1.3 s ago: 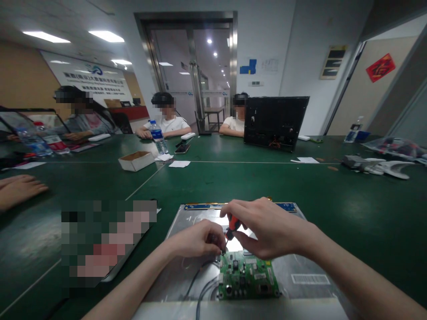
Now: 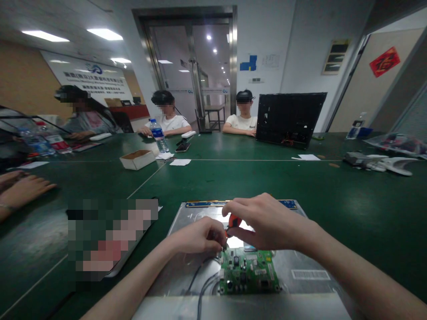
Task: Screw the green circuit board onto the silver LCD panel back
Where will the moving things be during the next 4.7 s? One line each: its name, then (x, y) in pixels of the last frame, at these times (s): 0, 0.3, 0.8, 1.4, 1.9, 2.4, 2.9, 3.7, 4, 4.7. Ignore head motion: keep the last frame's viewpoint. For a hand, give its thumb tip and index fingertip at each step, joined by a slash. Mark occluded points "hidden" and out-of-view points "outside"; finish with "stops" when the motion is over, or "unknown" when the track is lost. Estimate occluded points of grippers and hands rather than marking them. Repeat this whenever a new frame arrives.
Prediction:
right hand: (232, 229)/(230, 225) (236, 233)/(226, 222) (239, 232)/(227, 221) (238, 232)/(224, 218) (235, 234)/(225, 223) (232, 231)/(225, 222) (232, 238)/(228, 223) (239, 231)/(228, 221) (232, 229)/(232, 222) (232, 229)/(228, 221)

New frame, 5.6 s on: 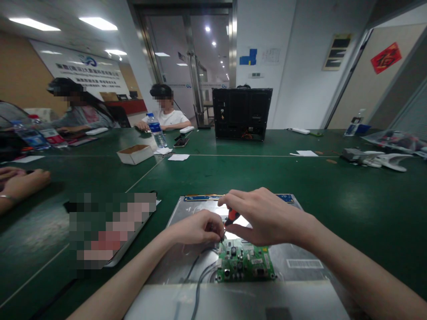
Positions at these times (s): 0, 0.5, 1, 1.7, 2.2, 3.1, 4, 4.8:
right hand: (231, 225)/(224, 214) (226, 220)/(225, 211) (228, 221)/(225, 211) (230, 228)/(229, 220) (228, 228)/(233, 223) (235, 226)/(227, 218) (231, 226)/(233, 223) (228, 227)/(231, 220)

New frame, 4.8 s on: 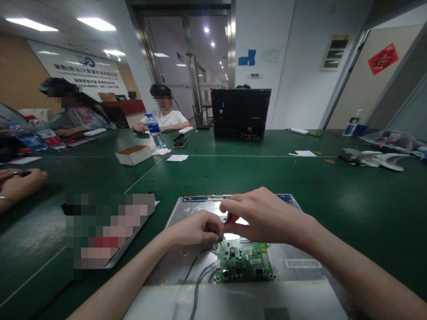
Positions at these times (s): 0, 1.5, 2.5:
orange and black screwdriver: (231, 219) (227, 209) (224, 207)
right hand: (226, 227)/(229, 221) (223, 216)/(220, 205) (213, 215)/(219, 205)

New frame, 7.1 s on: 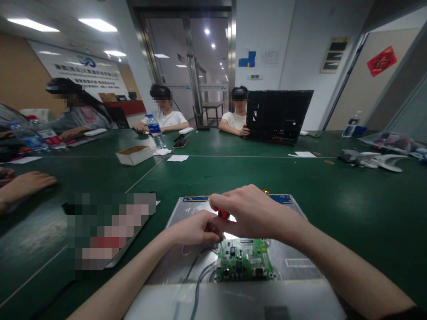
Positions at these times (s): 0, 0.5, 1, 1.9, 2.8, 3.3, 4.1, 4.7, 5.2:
right hand: (216, 221)/(219, 217) (219, 220)/(219, 216) (217, 219)/(219, 214) (214, 219)/(219, 213) (217, 226)/(215, 216) (219, 220)/(222, 214) (226, 218)/(224, 210) (222, 223)/(221, 215) (223, 224)/(222, 215)

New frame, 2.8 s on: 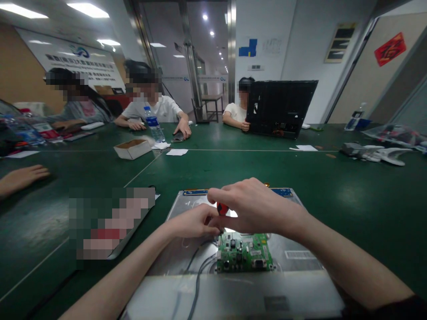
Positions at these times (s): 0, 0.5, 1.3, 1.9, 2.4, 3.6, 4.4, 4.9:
orange and black screwdriver: (222, 211) (226, 206) (229, 204) (226, 209) (226, 207) (229, 207) (228, 213) (226, 213)
right hand: (216, 219)/(215, 209) (219, 214)/(222, 207) (226, 211)/(224, 204) (222, 216)/(221, 209) (223, 217)/(222, 208) (230, 211)/(225, 206) (231, 217)/(224, 211) (229, 218)/(226, 212)

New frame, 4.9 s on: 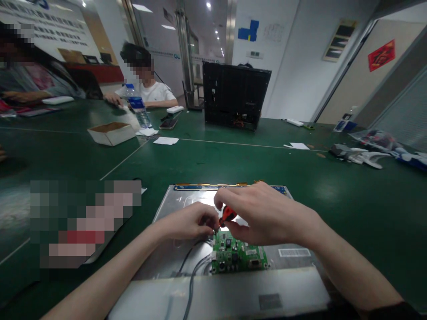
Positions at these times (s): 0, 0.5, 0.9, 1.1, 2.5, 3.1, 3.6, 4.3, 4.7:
right hand: (229, 221)/(226, 215) (220, 224)/(219, 217) (224, 219)/(221, 212) (220, 224)/(215, 206) (221, 227)/(222, 216) (221, 223)/(224, 212) (223, 217)/(225, 213) (221, 223)/(225, 214) (224, 218)/(224, 215)

